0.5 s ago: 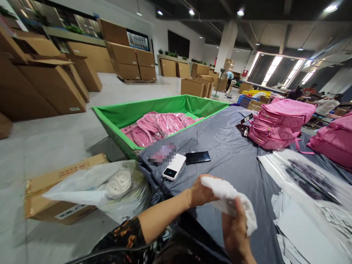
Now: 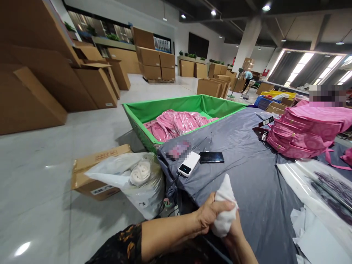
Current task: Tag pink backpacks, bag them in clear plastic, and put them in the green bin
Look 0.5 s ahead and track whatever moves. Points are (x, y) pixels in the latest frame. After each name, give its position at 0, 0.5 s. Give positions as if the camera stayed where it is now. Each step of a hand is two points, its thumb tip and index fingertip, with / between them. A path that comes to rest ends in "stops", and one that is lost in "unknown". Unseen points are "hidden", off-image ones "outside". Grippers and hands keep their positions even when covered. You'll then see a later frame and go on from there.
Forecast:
white cloth: (224, 207) (211, 190)
left hand: (234, 208)/(234, 204) (213, 177)/(213, 176)
right hand: (226, 198)/(217, 198) (214, 195)/(207, 198)

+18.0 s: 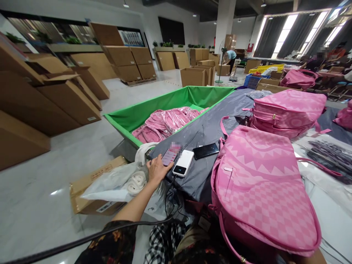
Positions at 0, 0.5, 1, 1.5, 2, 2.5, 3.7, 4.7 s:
pink patterned backpack: hidden (263, 188) (258, 188) (253, 187) (259, 183) (255, 185) (265, 177) (248, 166)
left hand: (171, 162)/(162, 154) (209, 175)/(214, 167) (223, 163)/(225, 156) (226, 165)/(226, 160) (222, 158)/(224, 161) (213, 173)/(209, 179) (248, 196)/(246, 218) (255, 200)/(267, 203)

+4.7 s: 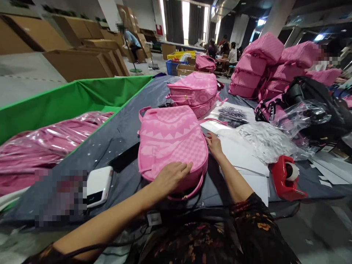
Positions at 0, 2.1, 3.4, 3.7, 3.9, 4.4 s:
pink patterned backpack: (172, 147) (176, 145) (171, 140) (177, 153) (176, 151) (174, 147)
left hand: (182, 170)/(192, 167) (200, 185)/(184, 192) unknown
right hand: (207, 138)/(206, 137) (198, 201)/(193, 196) (140, 192)/(150, 202) (150, 219)/(154, 216) (226, 177)/(225, 179) (246, 179)/(248, 183)

